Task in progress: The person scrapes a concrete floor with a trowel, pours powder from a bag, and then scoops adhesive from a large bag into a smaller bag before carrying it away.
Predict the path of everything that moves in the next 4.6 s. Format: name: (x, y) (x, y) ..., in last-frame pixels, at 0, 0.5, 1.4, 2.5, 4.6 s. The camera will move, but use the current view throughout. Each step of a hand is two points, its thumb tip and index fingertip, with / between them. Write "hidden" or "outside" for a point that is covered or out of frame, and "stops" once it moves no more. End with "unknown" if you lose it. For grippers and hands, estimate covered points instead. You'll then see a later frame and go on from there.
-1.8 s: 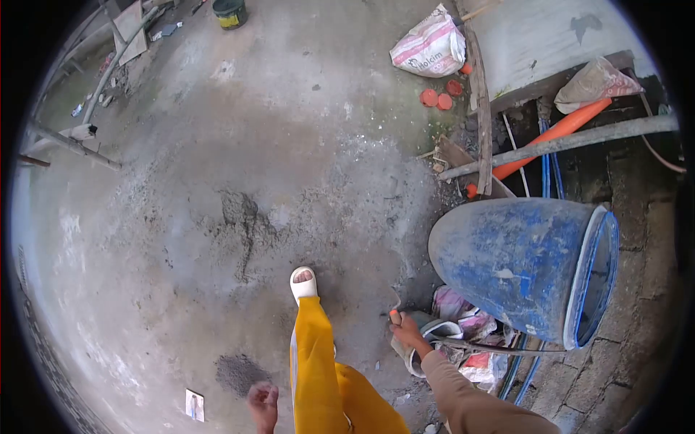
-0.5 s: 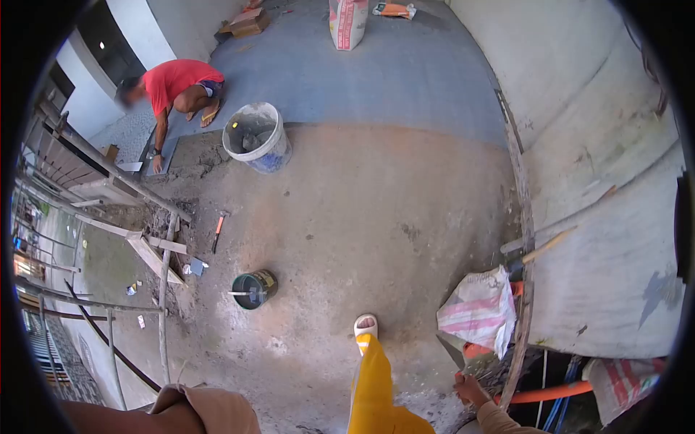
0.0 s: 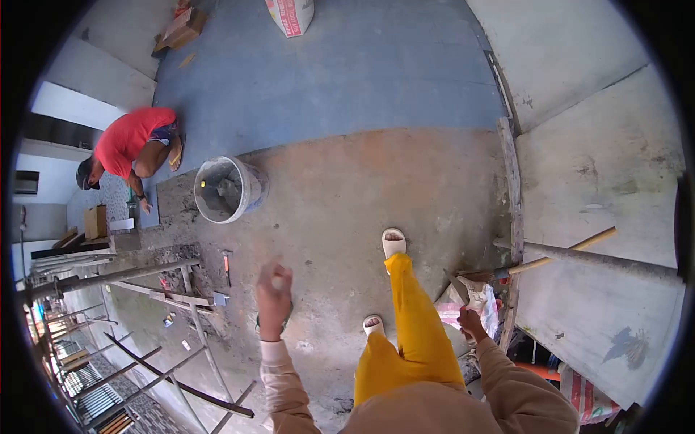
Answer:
pointed trowel with wooden handle: (460, 297) (471, 253) (364, 104) outside hidden
left hand: (288, 273)/(281, 260) (313, 338)/(312, 335) (210, 204)/(216, 204) (191, 42)/(192, 46) unknown
right hand: (457, 316)/(462, 317) (471, 280)/(473, 274) (372, 130)/(383, 130) outside unknown

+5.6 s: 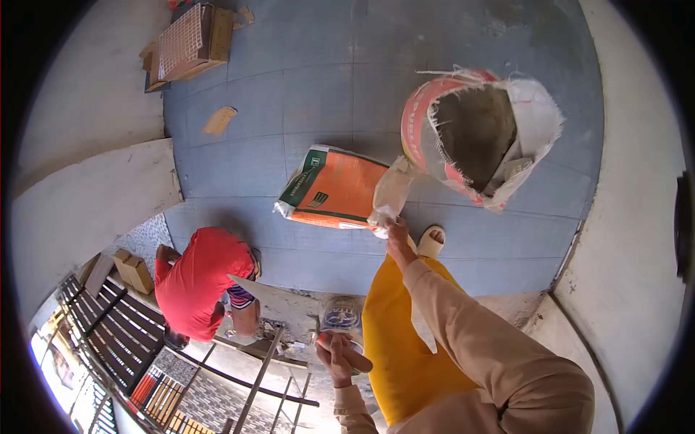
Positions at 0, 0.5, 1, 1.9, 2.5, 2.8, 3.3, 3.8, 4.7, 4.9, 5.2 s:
pointed trowel with wooden handle: (291, 311) (356, 235) (391, 224) (391, 220) (489, 155) (484, 149) (479, 150) (464, 156) (486, 162) (487, 166) (496, 178)
orange and green tile adhesive bag: (342, 190) (382, 217) (379, 223) (382, 193) stops
left hand: (336, 335)/(338, 337) (374, 260)/(380, 262) (344, 241)/(328, 241) (361, 162)/(345, 148) (446, 137)/(414, 117) (455, 133)/(414, 120) (432, 132)/(421, 120) (433, 134)/(444, 127) (426, 126)/(422, 125) (428, 120)/(409, 108) (411, 128)/(399, 115)
right hand: (384, 218)/(387, 213) (414, 254)/(421, 242) (410, 247)/(417, 242) (393, 256)/(397, 259) (488, 189)/(488, 190) (479, 178)/(484, 176) (476, 183)/(480, 178) (453, 189)/(457, 182) (494, 183)/(490, 196) (499, 191)/(495, 205) (512, 205)/(505, 217)

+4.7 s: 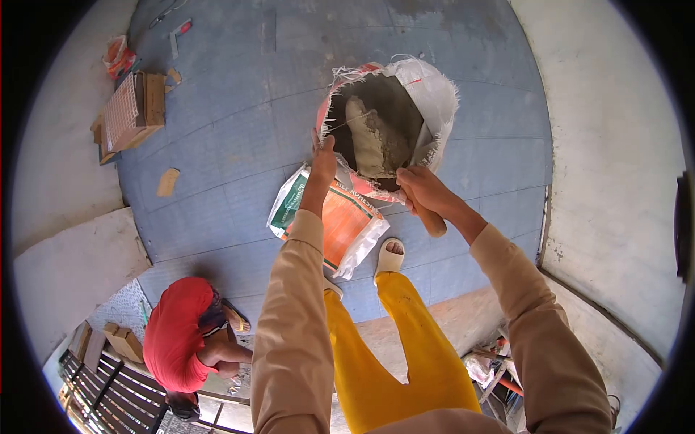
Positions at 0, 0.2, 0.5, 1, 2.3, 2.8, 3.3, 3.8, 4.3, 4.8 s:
pointed trowel with wooden handle: (383, 152) (382, 154) (387, 162) (349, 230) (321, 226) (378, 208) (404, 148) (392, 163) (389, 165) (393, 173)
left hand: (328, 139)/(329, 140) (320, 132)/(306, 128) (301, 145)/(294, 137) (268, 305)/(269, 300) (296, 350)/(298, 347) (300, 267)/(303, 258) (356, 163)/(322, 164) (354, 171)/(350, 165) (353, 169)/(364, 164) (370, 176)/(369, 172)
right hand: (398, 170)/(401, 185) (403, 175)/(405, 192) (413, 184)/(414, 201) (381, 256)/(386, 269) (336, 250)/(341, 241) (377, 263)/(376, 260) (408, 177)/(417, 180) (404, 205)/(406, 198) (388, 199)/(393, 188) (387, 175)/(390, 185)

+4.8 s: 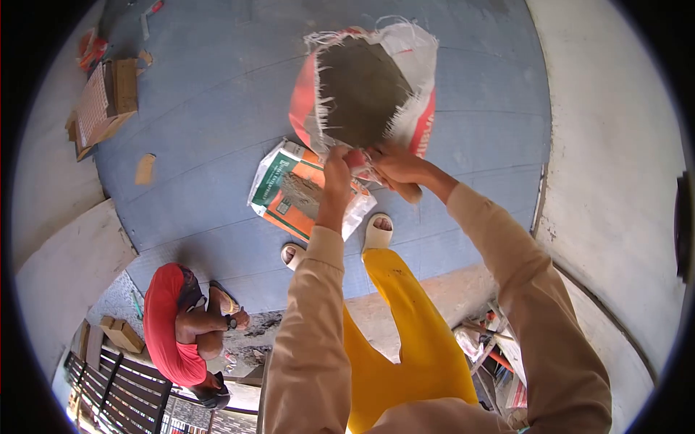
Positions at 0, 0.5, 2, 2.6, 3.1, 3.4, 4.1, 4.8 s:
pointed trowel with wooden handle: (375, 152) (370, 142) (294, 237) (306, 201) (311, 201) (319, 209) (396, 101) (365, 111)
large red and white cement sack: (365, 98) (370, 103) (381, 110) (381, 110) (381, 110) (381, 110) (373, 97) (370, 102)
left hand: (349, 154)/(348, 151) (322, 147)/(309, 136) (239, 301)/(242, 292) (250, 324)/(254, 319) (253, 316)/(257, 309) (252, 293)/(256, 283) (341, 121)/(285, 120) (312, 131)/(313, 117)
right hand: (368, 154)/(371, 165) (390, 148)/(392, 161) (324, 249)/(329, 259) (320, 219)/(325, 211) (325, 228)/(327, 215) (329, 249)/(334, 233) (392, 137)/(401, 133) (378, 138)/(380, 138)

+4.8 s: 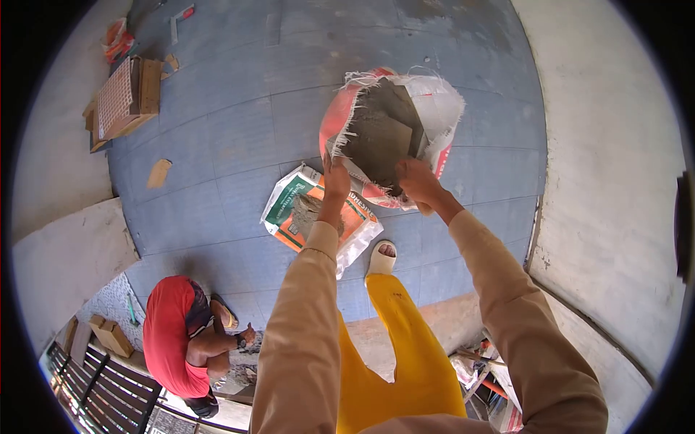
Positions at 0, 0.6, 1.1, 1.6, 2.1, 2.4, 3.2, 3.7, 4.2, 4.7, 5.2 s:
pointed trowel with wooden handle: (391, 146) (375, 155) (373, 156) (390, 156) (409, 157) (408, 160) (406, 157) (405, 181) (323, 243) (323, 224) (321, 223)
left hand: (340, 159)/(341, 146) (340, 154)/(343, 152) (346, 151)/(351, 151) (342, 154)/(338, 153) (305, 177)/(295, 173) (282, 197)/(277, 193) (264, 219)/(265, 214) (255, 230)/(258, 226) unknown
right hand: (401, 171)/(402, 171) (384, 176)/(387, 184) (383, 179)/(385, 190) (410, 176)/(407, 185) (439, 180)/(433, 190) (443, 181)/(436, 191) (441, 178)/(435, 187) (445, 209)/(439, 217) (352, 263)/(352, 269) (333, 245)/(338, 243) (328, 255)/(331, 244)

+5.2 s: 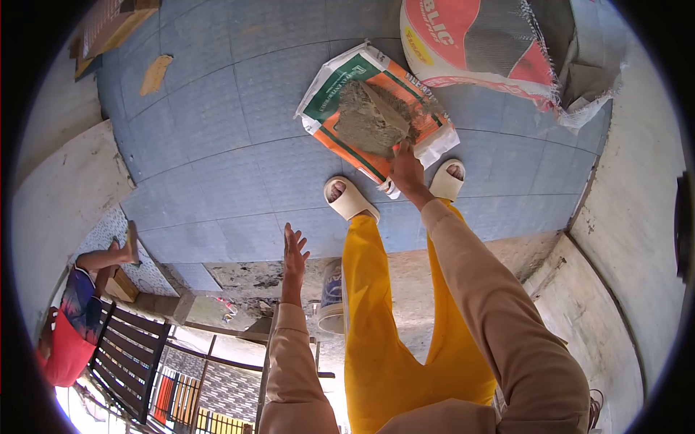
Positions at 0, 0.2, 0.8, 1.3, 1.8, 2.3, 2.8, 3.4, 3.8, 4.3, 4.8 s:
pointed trowel with wooden handle: (389, 119) (398, 125) (618, 88) (573, 47) (547, 53) (540, 55) (549, 64) (573, 54) (604, 81) (574, 143) (409, 125)
large red and white cement sack: (508, 52) (508, 52) (508, 52) (497, 24) (495, 27) (498, 25) (500, 21) (502, 27) (509, 24) (513, 43) (513, 43)
left hand: (288, 231)/(287, 224) (298, 229)/(296, 223) (512, 58)/(455, 52) (492, 47)/(450, 37) (486, 52)/(487, 57) (496, 49)/(502, 53) (508, 42)/(499, 50) (484, 60)/(477, 53) (501, 51)/(496, 66) (353, 167)/(363, 169) (350, 192)/(353, 193)
right hand: (394, 164)/(400, 149) (406, 163)/(412, 150) (620, 169)/(605, 156) (572, 92)/(577, 83) (551, 102)/(551, 91) (556, 95)/(553, 109) (571, 85)/(560, 99) (608, 89)/(588, 90) (643, 132)/(616, 126) (626, 211)/(595, 192) (444, 149)/(438, 149)

